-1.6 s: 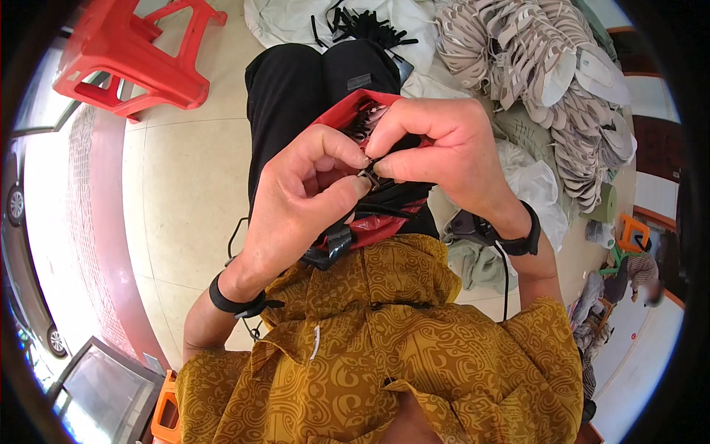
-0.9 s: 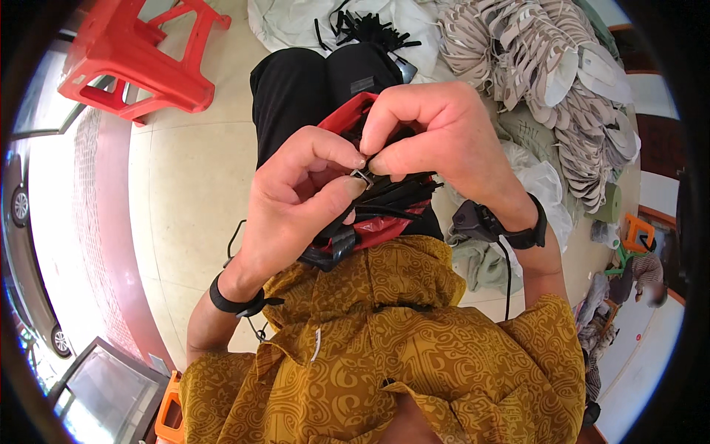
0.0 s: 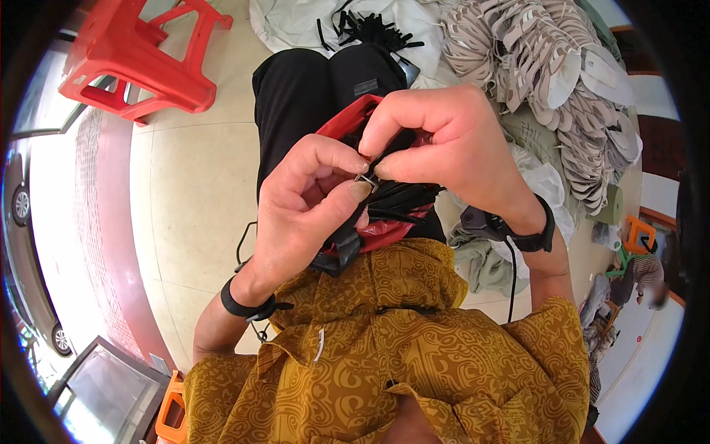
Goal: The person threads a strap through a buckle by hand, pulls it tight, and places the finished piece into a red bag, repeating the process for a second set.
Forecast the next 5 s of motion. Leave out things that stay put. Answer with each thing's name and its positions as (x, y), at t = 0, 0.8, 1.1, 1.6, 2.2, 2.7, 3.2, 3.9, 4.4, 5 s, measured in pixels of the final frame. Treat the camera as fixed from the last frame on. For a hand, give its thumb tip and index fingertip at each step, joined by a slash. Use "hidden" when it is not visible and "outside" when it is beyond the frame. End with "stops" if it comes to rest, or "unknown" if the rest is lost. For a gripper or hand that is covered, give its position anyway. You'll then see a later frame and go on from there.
small metal buckle: (367, 181) (372, 197) (366, 202) (362, 201) (354, 197) (357, 192) (363, 188) (367, 182) (368, 191) (361, 204)
short black strap: (377, 166) (391, 168) (390, 170) (386, 172) (380, 167) (380, 160) (380, 159) (375, 166) (384, 167) (381, 181)
left hand: (360, 186)/(357, 164) (356, 192)/(354, 177) (357, 199)/(353, 182) (352, 201)/(355, 181) (348, 196)/(350, 175) (350, 193)/(351, 170) (354, 190)/(355, 167) (355, 185)/(357, 166) (354, 193)/(355, 175) (343, 200)/(340, 183)
right hand: (388, 161)/(381, 151) (396, 163)/(379, 155) (400, 182)/(381, 158) (404, 176)/(378, 154) (398, 154)/(377, 149) (388, 156)/(374, 146) (388, 165)/(369, 144) (395, 156)/(383, 148) (394, 173)/(377, 160) (390, 212)/(377, 152)

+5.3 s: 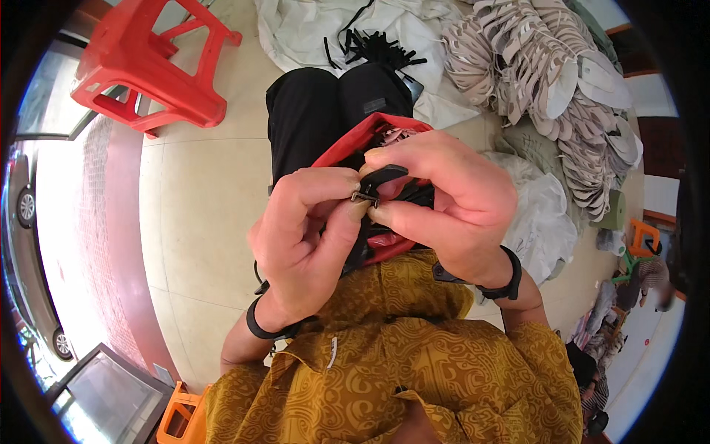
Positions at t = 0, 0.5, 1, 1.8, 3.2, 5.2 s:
small metal buckle: (365, 198) (352, 186) (351, 196) (402, 162) (363, 137) (364, 114)
short black strap: (378, 179) (371, 189) (359, 204) (410, 162) (381, 145) (386, 117)
left hand: (352, 201)/(347, 181) (343, 191)/(336, 175) (344, 202)/(342, 180) (381, 176)/(373, 156) (371, 155)/(361, 132) (347, 136)/(352, 110)
right hand: (381, 199)/(382, 158) (380, 190)/(372, 157) (373, 205)/(373, 184) (410, 174)/(407, 150) (392, 138)/(397, 104) (391, 75)/(389, 101)

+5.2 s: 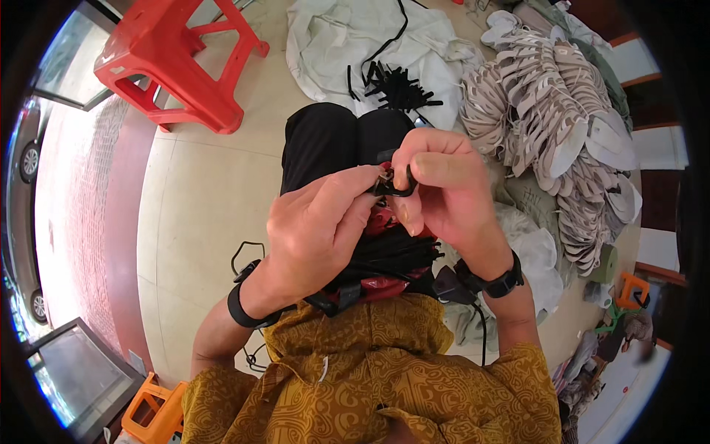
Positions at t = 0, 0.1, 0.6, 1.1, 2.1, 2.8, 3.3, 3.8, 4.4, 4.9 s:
small metal buckle: (383, 183) (384, 184) (384, 185) (388, 183) (389, 182) (393, 187) (396, 187) (406, 202) (413, 200) (410, 197)
short black strap: (402, 190) (402, 191) (391, 197) (399, 185) (409, 187) (403, 194) (404, 200) (414, 213) (422, 210) (420, 205)
left hand: (362, 196)/(372, 175) (364, 195)/(371, 176) (362, 194)/(368, 171) (360, 195)/(368, 168) (364, 192)/(373, 174) (366, 197)/(375, 176) (369, 198)/(377, 177) (376, 213)/(386, 189) (384, 212)/(393, 187) (402, 213)/(398, 188)
right hand: (414, 156)/(407, 178) (408, 162)/(410, 180) (403, 182)/(392, 165) (410, 166)/(394, 151) (421, 177)/(417, 171) (414, 193)/(417, 190) (413, 198)/(395, 164) (416, 213)/(402, 171) (430, 203)/(415, 163) (430, 201)/(416, 158)

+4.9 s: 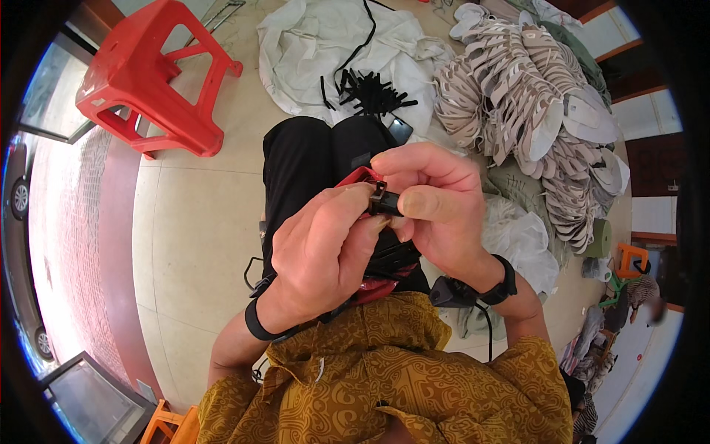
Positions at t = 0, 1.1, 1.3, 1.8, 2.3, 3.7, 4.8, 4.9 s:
small metal buckle: (377, 198) (371, 187) (378, 183) (387, 183) (383, 182) (371, 202) (363, 188) (364, 185)
short black strap: (388, 204) (380, 192) (383, 189) (394, 188) (381, 187) (366, 203) (358, 192) (360, 188)
left hand: (374, 214)/(365, 191) (371, 202)/(358, 189) (378, 195)/(370, 186) (379, 193)/(372, 180) (374, 196)/(370, 183) (355, 212)/(358, 194) (367, 212)/(347, 176) (363, 204)/(345, 173)
right hand: (396, 199)/(379, 160) (375, 202)/(381, 180) (380, 181)/(389, 172) (397, 190)/(391, 168) (386, 193)/(376, 169) (380, 209)/(358, 181) (373, 202)/(349, 164) (371, 192)/(353, 163)

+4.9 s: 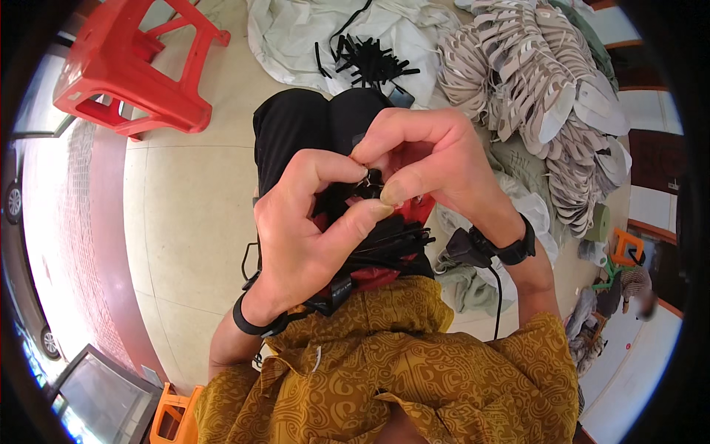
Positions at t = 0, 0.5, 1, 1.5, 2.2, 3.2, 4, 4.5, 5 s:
short black strap: (367, 188) (384, 175) (390, 184) (379, 180) hidden hidden hidden hidden hidden
left hand: (370, 204)/(350, 169) (384, 189)/(375, 165) (381, 187)/(377, 167) (371, 189)/(377, 173) outside outside outside outside outside
right hand: (380, 193)/(359, 158) (395, 157)/(380, 140) (402, 160)/(397, 140) (392, 164)/(389, 147) (404, 244)/(404, 221) (408, 218)/(403, 201) (400, 214)/(393, 199) (402, 214)/(397, 200) (403, 206)/(396, 192)

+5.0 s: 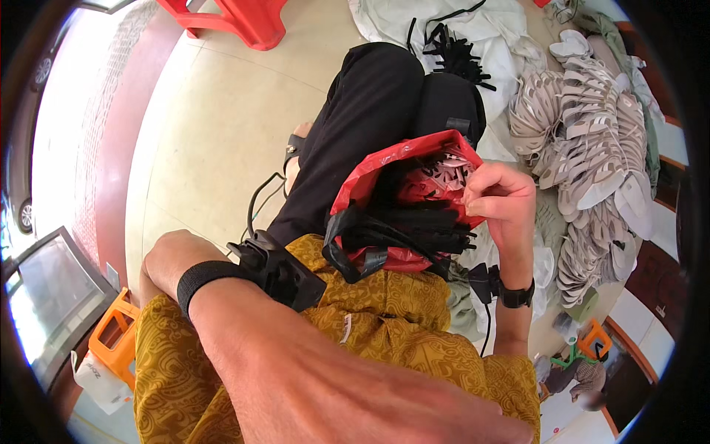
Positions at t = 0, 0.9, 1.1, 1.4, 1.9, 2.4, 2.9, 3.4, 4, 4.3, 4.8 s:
small metal buckle: hidden hidden hidden hidden (466, 196) (472, 205) (456, 202) (454, 178) (459, 170) (462, 166) (469, 178)
short black strap: hidden hidden hidden hidden (482, 181) (477, 193) (473, 197) (470, 174) (477, 154) (481, 150) (471, 174)
left hand: outside outside outside outside (455, 208)/(452, 196) (442, 216)/(458, 187) (446, 224)/(452, 195) (435, 190)/(448, 163) (450, 179)/(459, 159) (446, 179)/(456, 172) (453, 184)/(452, 184)
right hand: (471, 204)/(472, 188) (474, 207)/(476, 194) (478, 207)/(480, 196) (483, 204)/(488, 192) (483, 209)/(502, 155) (479, 216)/(490, 169) (472, 209)/(482, 189) (479, 179)/(485, 166) (486, 152)/(491, 140) (491, 149)/(496, 134) (488, 152)/(488, 142)

